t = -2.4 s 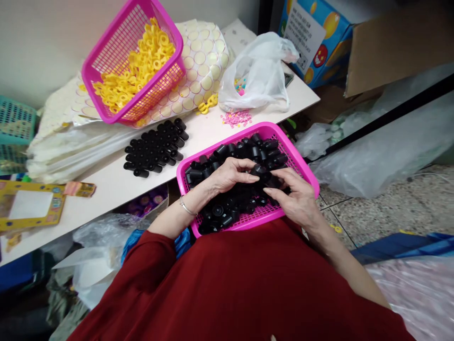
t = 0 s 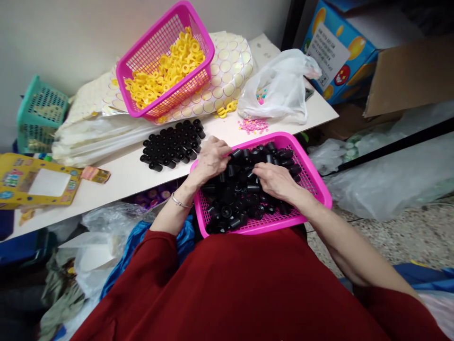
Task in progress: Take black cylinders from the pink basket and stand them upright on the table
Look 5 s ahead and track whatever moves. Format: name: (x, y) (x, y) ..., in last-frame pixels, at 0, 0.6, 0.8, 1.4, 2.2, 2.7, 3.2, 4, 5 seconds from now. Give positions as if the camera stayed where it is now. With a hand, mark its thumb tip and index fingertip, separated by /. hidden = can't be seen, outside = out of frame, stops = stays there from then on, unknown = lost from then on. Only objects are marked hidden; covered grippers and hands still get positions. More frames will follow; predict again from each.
black plastic cylinder: hidden (277, 172) (274, 178) (244, 173) (194, 143) (197, 137) stops
black plastic cylinder: hidden hidden hidden hidden hidden (263, 153) (267, 154) (233, 149) (200, 141)
left hand: (226, 158)/(228, 159) (254, 182)/(257, 172) (268, 190)/(268, 176) (262, 186)/(262, 170) (204, 147)/(207, 146) (239, 163)/(243, 161) (256, 172)/(259, 161) (238, 158)/(237, 147) (198, 146)/(200, 142)

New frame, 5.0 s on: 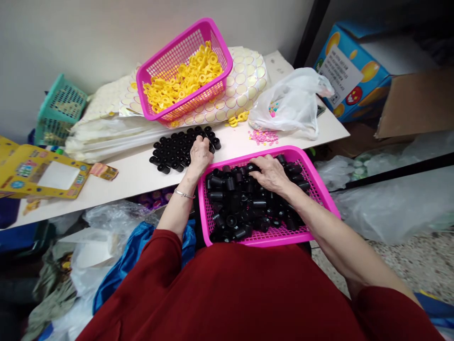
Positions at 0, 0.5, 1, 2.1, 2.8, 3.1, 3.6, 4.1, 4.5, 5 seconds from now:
black plastic cylinder: hidden (269, 176) (267, 186) (219, 155) (208, 153) stops
black plastic cylinder: hidden hidden hidden hidden hidden hidden (259, 181) (252, 187) (223, 163) (208, 155)
left hand: (207, 152)/(210, 148) (233, 182)/(244, 182) unknown
right hand: (251, 172)/(247, 167) (265, 180)/(268, 170) (264, 191)/(260, 181) (272, 173)/(274, 171) (258, 185)/(259, 187) (262, 190)/(260, 189) (259, 185)/(255, 175) (255, 191)/(251, 182) (255, 184)/(257, 183) (250, 194)/(247, 192)

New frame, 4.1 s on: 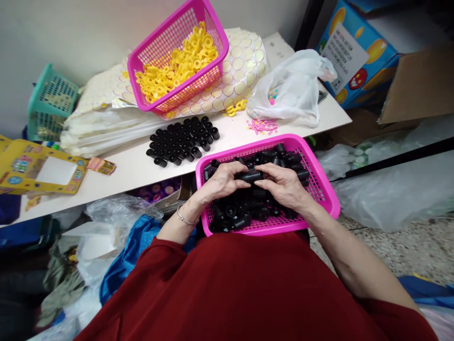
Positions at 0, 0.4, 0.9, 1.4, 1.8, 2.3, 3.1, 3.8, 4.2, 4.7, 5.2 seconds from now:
black plastic cylinder: (250, 176) (221, 153) (205, 146) stops
black plastic cylinder: hidden hidden hidden hidden (270, 170) (279, 189) (282, 188) (291, 191) (288, 191) (273, 188) (260, 174)
left hand: (249, 183)/(248, 177) (223, 159)/(222, 151) (207, 151)/(206, 146) (238, 171)/(236, 164) (251, 192)/(251, 190) (257, 193)/(260, 188) (252, 182)/(253, 186) (249, 188)/(253, 187) (263, 191)/(268, 183) (271, 195)/(272, 187) (262, 172)/(258, 174)
right hand: (253, 180)/(249, 172) (254, 174)/(256, 173) (249, 184)/(246, 182) (251, 177)/(247, 169) (265, 175)/(261, 164) (276, 191)/(270, 182) (274, 191)/(272, 180) (279, 193)/(277, 182) (278, 191)/(275, 181) (277, 189)/(269, 182) (254, 180)/(258, 175)

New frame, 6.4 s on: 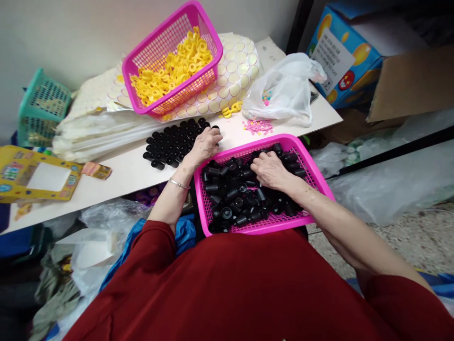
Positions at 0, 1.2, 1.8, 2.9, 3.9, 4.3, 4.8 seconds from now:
black plastic cylinder: hidden (297, 181) (281, 175) (274, 174) (228, 132) (216, 121) (216, 121)
left hand: (216, 146)/(219, 148) (239, 168)/(249, 167) (268, 166)/(263, 167) (266, 159)/(262, 164) unknown
right hand: (255, 171)/(253, 174) (291, 189)/(299, 176) (272, 179)/(272, 169) (271, 179)/(269, 170) (272, 173)/(270, 172) (251, 164)/(250, 170) (269, 172)/(268, 163)

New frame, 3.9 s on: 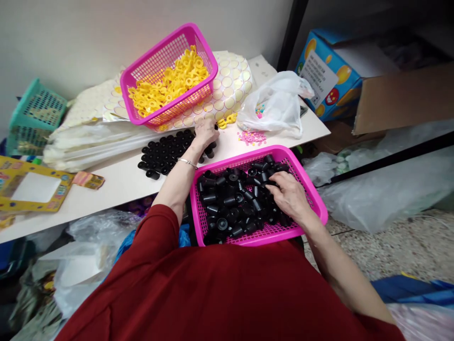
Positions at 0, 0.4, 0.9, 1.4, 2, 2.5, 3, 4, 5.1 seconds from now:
black plastic cylinder: (224, 143) (213, 131) stops
black plastic cylinder: hidden hidden (265, 179) (275, 184) (286, 191) (296, 193) (316, 200) (332, 212) (228, 141)
right hand: (267, 183)/(265, 183) (246, 174)/(246, 180) (264, 183)/(262, 174) (270, 189)/(274, 178) (277, 194)/(286, 185) (278, 196)/(287, 183) (287, 197)/(292, 185) (304, 210)/(306, 198) (285, 198)/(280, 195)

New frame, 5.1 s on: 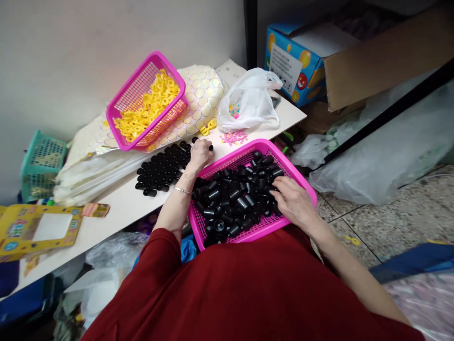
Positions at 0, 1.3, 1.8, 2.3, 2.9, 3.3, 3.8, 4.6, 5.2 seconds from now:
black plastic cylinder: hidden (276, 181) (272, 183) (282, 178) (290, 175) (291, 176) (287, 177) stops
small black plastic cylinder: hidden hidden (264, 173) (263, 170) (269, 176) (271, 175) (268, 175) (265, 175) (252, 172)
right hand: (273, 190)/(268, 188) (267, 189)/(272, 175) (262, 187)/(266, 176) (276, 180)/(278, 170) (286, 179)/(293, 170) (282, 178)/(292, 171) (280, 180)/(292, 170) (278, 182)/(288, 172) (279, 180)/(286, 167)

